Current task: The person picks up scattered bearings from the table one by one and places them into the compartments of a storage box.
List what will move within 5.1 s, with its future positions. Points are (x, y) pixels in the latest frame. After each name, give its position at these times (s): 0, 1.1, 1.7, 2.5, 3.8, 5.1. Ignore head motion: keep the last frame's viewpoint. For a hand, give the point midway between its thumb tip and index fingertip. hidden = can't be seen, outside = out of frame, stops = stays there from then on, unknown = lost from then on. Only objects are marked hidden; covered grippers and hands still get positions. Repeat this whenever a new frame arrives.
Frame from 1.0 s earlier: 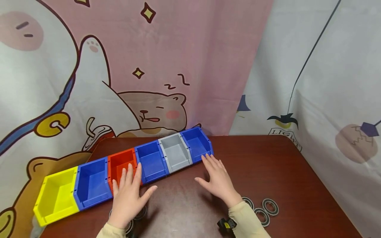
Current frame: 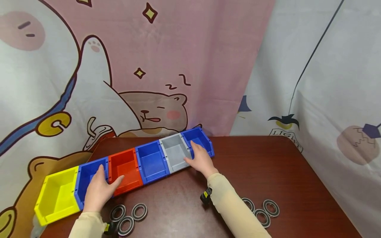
multicolored six-compartment storage box: (138, 168) (138, 168) (158, 159) (198, 159) (200, 161) (201, 161)
left hand: (112, 172) (111, 177) (129, 165) (173, 157) (176, 160) (176, 160)
right hand: (189, 150) (190, 148) (215, 144) (256, 156) (259, 162) (269, 199)

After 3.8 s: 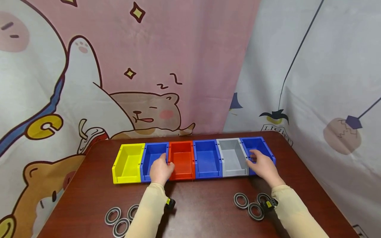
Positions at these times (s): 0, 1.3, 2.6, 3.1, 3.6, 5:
steel ball bearing: (264, 200) (264, 200) (264, 201) (266, 187) (264, 164) (253, 157)
right hand: (251, 157) (261, 193) (262, 204) (264, 188) (262, 164) (252, 158)

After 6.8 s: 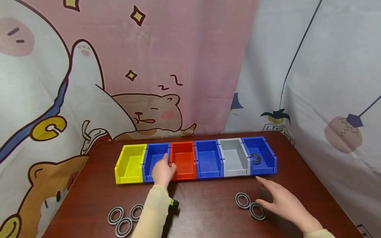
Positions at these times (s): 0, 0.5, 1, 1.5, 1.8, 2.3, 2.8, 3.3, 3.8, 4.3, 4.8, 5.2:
steel ball bearing: (257, 211) (257, 211) (257, 211) (259, 208) (257, 194) (245, 169) (234, 158) (230, 159) stops
right hand: (259, 191) (255, 210) (256, 214) (257, 211) (256, 195) (244, 169) (235, 158) (231, 159) (231, 161) (231, 161) (231, 157) (237, 160)

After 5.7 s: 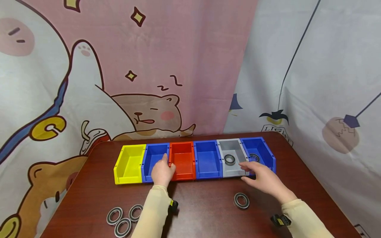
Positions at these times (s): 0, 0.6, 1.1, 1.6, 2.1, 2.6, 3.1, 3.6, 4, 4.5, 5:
steel ball bearing: (241, 201) (241, 201) (241, 201) (241, 200) (241, 200) (227, 182) (210, 162) (205, 160) stops
right hand: (243, 172) (242, 192) (241, 199) (241, 203) (241, 203) (226, 184) (209, 164) (205, 161) (205, 163) (206, 163) (203, 162)

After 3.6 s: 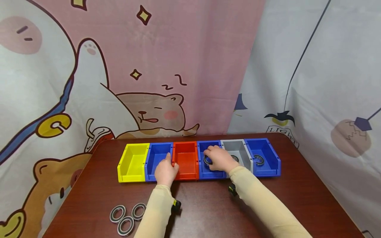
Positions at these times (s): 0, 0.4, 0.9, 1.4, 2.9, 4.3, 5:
right hand: (209, 161) (209, 163) (209, 163) (206, 163) (276, 151) (280, 156) (280, 156)

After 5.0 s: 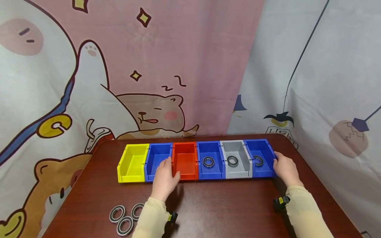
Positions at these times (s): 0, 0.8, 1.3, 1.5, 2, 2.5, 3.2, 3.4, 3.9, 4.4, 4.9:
steel ball bearing: (138, 212) (138, 212) (138, 212) (141, 211) (141, 210) (143, 208) (169, 182) (176, 173) (184, 160) (189, 162) hidden
left hand: (176, 165) (165, 194) (153, 209) (150, 211) (147, 214) (147, 214) (174, 184) (182, 176) (189, 162) (191, 163) (192, 164)

